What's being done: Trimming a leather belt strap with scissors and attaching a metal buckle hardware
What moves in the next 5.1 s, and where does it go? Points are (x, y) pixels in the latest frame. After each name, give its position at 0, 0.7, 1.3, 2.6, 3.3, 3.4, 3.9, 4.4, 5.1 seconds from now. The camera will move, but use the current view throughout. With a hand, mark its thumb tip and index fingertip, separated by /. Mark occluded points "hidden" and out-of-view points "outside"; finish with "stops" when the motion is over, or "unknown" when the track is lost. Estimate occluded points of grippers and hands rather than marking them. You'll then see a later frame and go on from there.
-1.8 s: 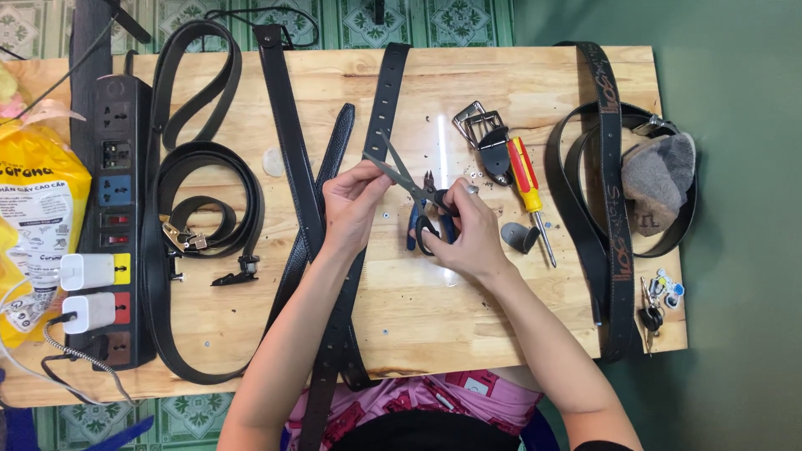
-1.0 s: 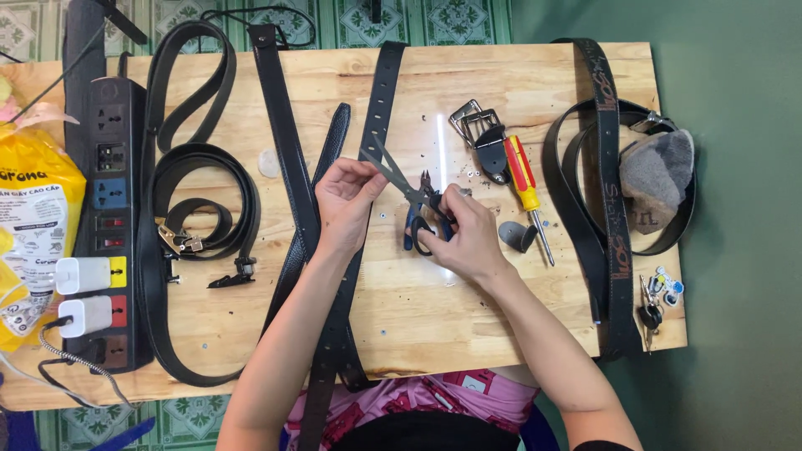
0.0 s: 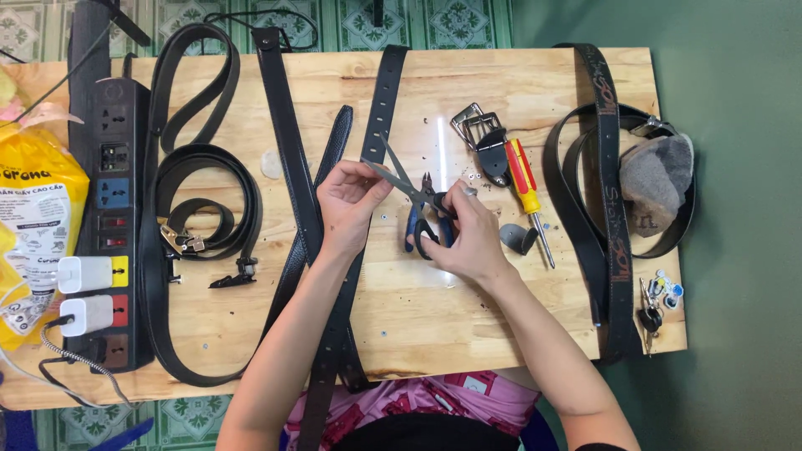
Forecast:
left hand: (394, 178)/(375, 171) (389, 173)/(371, 170) (389, 179)/(368, 156) (386, 177)/(375, 149) (389, 184)/(383, 152) (390, 184)/(384, 153) (385, 179)/(377, 152) (387, 179)/(374, 153) (390, 178)/(369, 163)

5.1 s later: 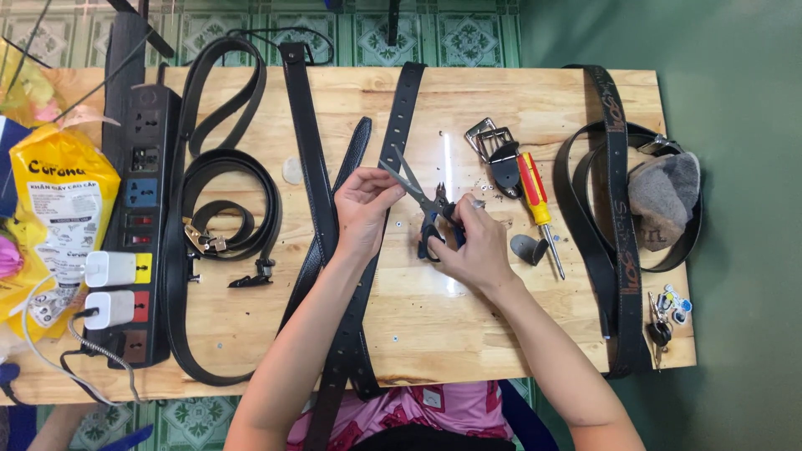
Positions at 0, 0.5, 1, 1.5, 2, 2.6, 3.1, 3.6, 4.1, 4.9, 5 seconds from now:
left hand: (407, 188)/(388, 173) (402, 184)/(382, 171) (403, 184)/(388, 160) (397, 178)/(383, 155) stops

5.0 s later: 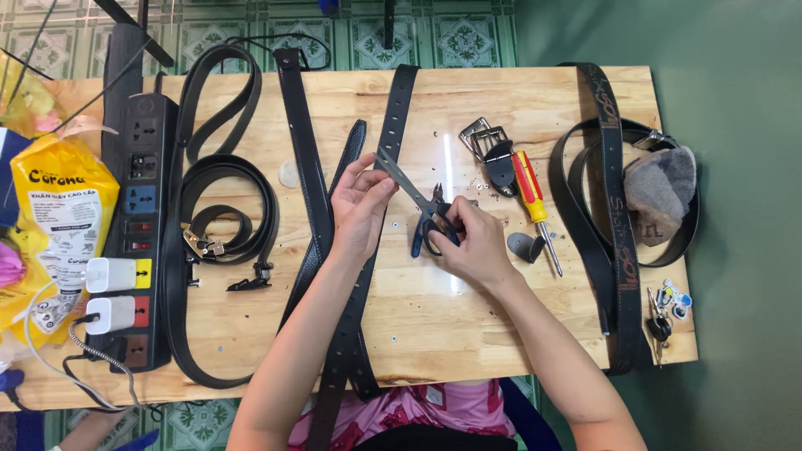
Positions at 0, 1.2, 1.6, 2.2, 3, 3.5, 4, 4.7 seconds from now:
left hand: (392, 180)/(376, 153) (392, 185)/(379, 152) (396, 187)/(379, 151) (396, 184)/(373, 145) (394, 186)/(377, 147) (397, 185)/(383, 150) stops
right hand: (431, 234)/(452, 226) (423, 248)/(456, 215) (423, 248)/(454, 219) (427, 242)/(455, 221) (429, 246)/(441, 246) (433, 236)/(434, 253) (447, 241)/(443, 263) (442, 237)/(440, 258)

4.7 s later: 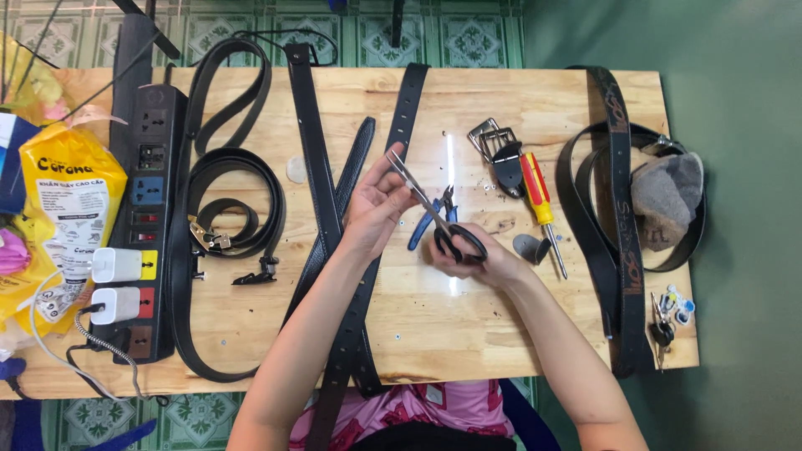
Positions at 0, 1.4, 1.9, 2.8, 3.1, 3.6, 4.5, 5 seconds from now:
left hand: (408, 190)/(397, 148) (403, 176)/(406, 175) (403, 179)/(406, 176) (404, 179)/(406, 177) (405, 180)/(405, 180) (402, 178)/(402, 180) (398, 176)/(397, 172) (396, 175)/(395, 166)
right hand: (450, 236)/(447, 257) (437, 234)/(446, 239) (431, 242)/(460, 227) (441, 234)/(468, 226) (440, 237)/(465, 226) (443, 237)/(469, 230) (444, 237)/(465, 226) (441, 237)/(463, 225)

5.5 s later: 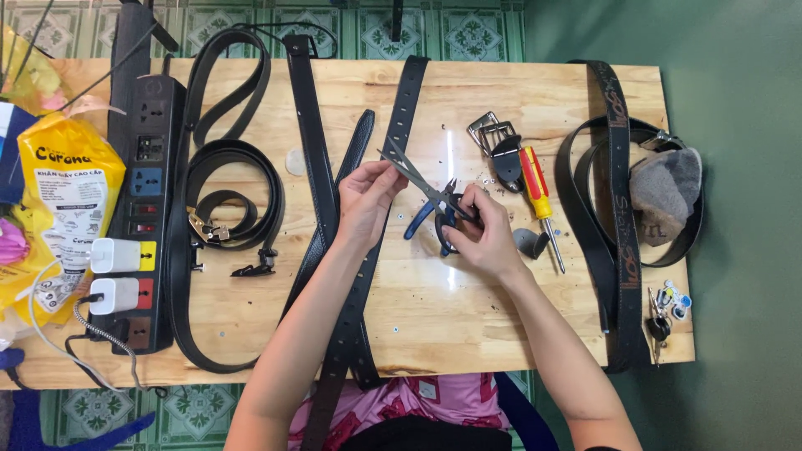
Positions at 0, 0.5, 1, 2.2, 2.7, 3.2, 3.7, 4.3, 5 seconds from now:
black-handled scissors: (434, 195) (432, 198) (433, 199) (432, 200) (446, 187) (449, 181) (438, 189) (433, 197) (433, 201)
right hand: (440, 231)/(461, 221) (440, 228)/(463, 225) (439, 228)/(462, 220) (442, 224)/(464, 225) (443, 219)/(470, 215) (451, 213)/(473, 210) (441, 223)/(465, 212) (436, 227)/(461, 213) (437, 231)/(461, 221)

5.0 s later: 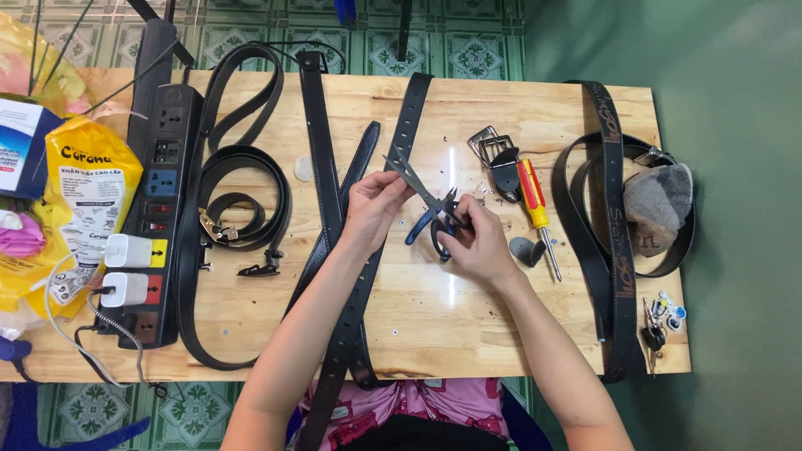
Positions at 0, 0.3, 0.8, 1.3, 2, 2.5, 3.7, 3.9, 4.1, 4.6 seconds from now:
left hand: (404, 178)/(403, 172) (400, 175)/(401, 169) (406, 177)/(405, 167) (404, 178)/(403, 168) (402, 177)/(400, 168) (406, 177)/(403, 166) (395, 175)/(391, 164) stops

